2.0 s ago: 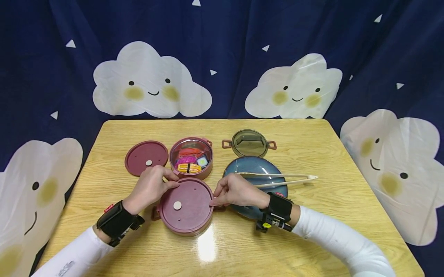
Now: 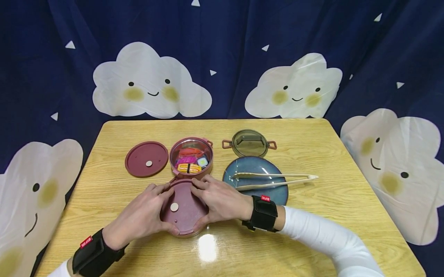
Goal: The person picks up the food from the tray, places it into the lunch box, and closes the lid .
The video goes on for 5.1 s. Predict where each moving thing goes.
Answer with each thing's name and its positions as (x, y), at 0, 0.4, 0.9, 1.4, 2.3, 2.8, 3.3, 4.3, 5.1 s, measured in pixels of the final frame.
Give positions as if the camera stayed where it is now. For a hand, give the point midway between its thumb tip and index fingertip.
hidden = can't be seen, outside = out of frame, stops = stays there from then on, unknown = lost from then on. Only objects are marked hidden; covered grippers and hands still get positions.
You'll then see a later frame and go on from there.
left hand: (181, 209) (180, 211) (179, 211) (180, 210) (165, 188) (141, 163) (128, 157) (131, 161) (128, 159)
right hand: (194, 208) (195, 209) (195, 211) (196, 212) (197, 190) (205, 157) (209, 141) stops

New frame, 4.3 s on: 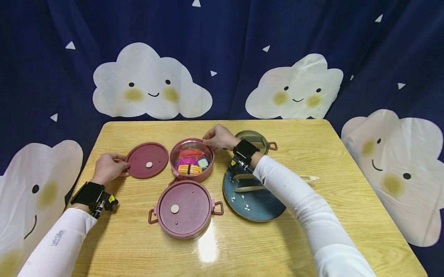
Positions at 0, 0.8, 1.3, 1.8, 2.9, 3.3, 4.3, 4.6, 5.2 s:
pink lunch box lid with white valve: (147, 160) (145, 158) (142, 150) (154, 149) (185, 152) (188, 154) stops
left hand: (131, 162) (128, 160) (126, 152) (138, 149) (169, 149) (173, 148) (174, 150) (174, 149) (181, 150)

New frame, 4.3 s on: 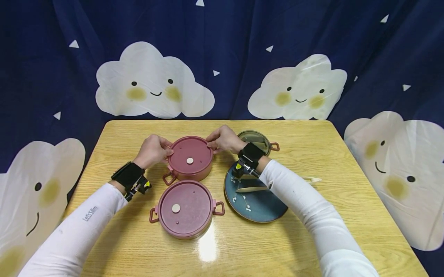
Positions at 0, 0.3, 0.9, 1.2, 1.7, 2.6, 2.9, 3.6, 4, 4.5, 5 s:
left hand: (176, 149) (176, 149) (183, 150) (187, 155) (189, 158) (188, 160) (188, 160) (187, 155) (179, 153) (177, 158) (175, 156)
right hand: (208, 144) (208, 144) (199, 144) (196, 152) (193, 158) (194, 158) (194, 158) (195, 158) (198, 146) (203, 146) (204, 146)

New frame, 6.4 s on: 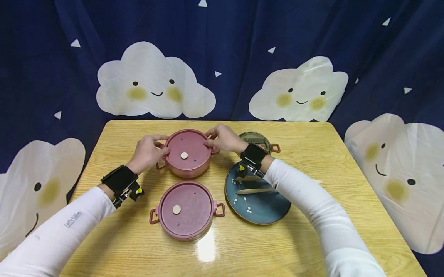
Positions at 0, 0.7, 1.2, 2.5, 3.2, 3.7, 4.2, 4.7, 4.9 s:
pink two-handled lunch box bowl: (187, 213) (187, 213) (187, 213) (187, 213) (187, 213) (187, 213) (187, 213) (185, 223) (185, 223)
pink lunch box bowl with steel lining: (188, 157) (188, 157) (186, 175) (183, 207) stops
pink lunch box lid with white valve: (187, 149) (188, 148) (186, 166) (182, 201) stops
left hand: (172, 144) (171, 140) (169, 156) (165, 188) (167, 188) (166, 188) (159, 194) (164, 198) (163, 197)
right hand: (205, 141) (208, 141) (209, 156) (209, 189) (210, 188) (211, 189) (212, 190) (212, 195) (212, 194)

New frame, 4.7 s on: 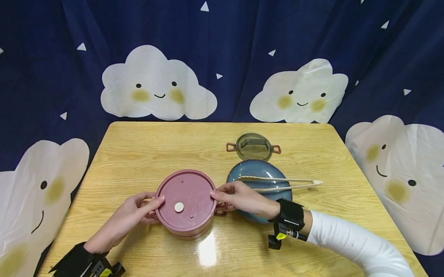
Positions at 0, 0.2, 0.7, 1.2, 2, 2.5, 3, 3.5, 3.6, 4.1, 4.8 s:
pink two-handled lunch box bowl: (187, 220) (187, 220) (186, 211) (183, 200) (179, 189) stops
pink lunch box bowl with steel lining: (186, 205) (186, 205) (184, 195) (181, 184) (178, 173) stops
pink lunch box lid with white valve: (185, 199) (185, 199) (184, 187) (180, 175) (177, 163) stops
left hand: (166, 197) (165, 196) (164, 186) (162, 174) (160, 163) (155, 167) (151, 174) (154, 177) (155, 177) stops
right hand: (213, 195) (213, 193) (211, 183) (207, 174) (203, 164) (205, 164) (206, 171) (208, 172) (208, 173) (208, 175) (205, 175)

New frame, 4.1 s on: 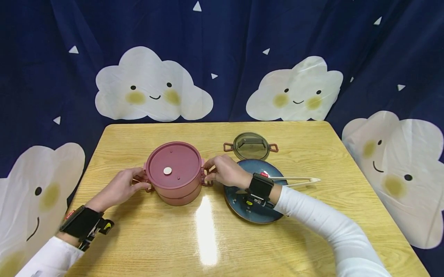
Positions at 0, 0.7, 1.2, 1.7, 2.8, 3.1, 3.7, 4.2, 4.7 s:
left hand: (155, 181) (155, 181) (145, 166) (160, 171) (159, 169) (159, 170) (159, 170) (158, 168) (148, 164)
right hand: (205, 176) (202, 176) (204, 163) (198, 167) (198, 169) (198, 169) (197, 169) (197, 169) (202, 159)

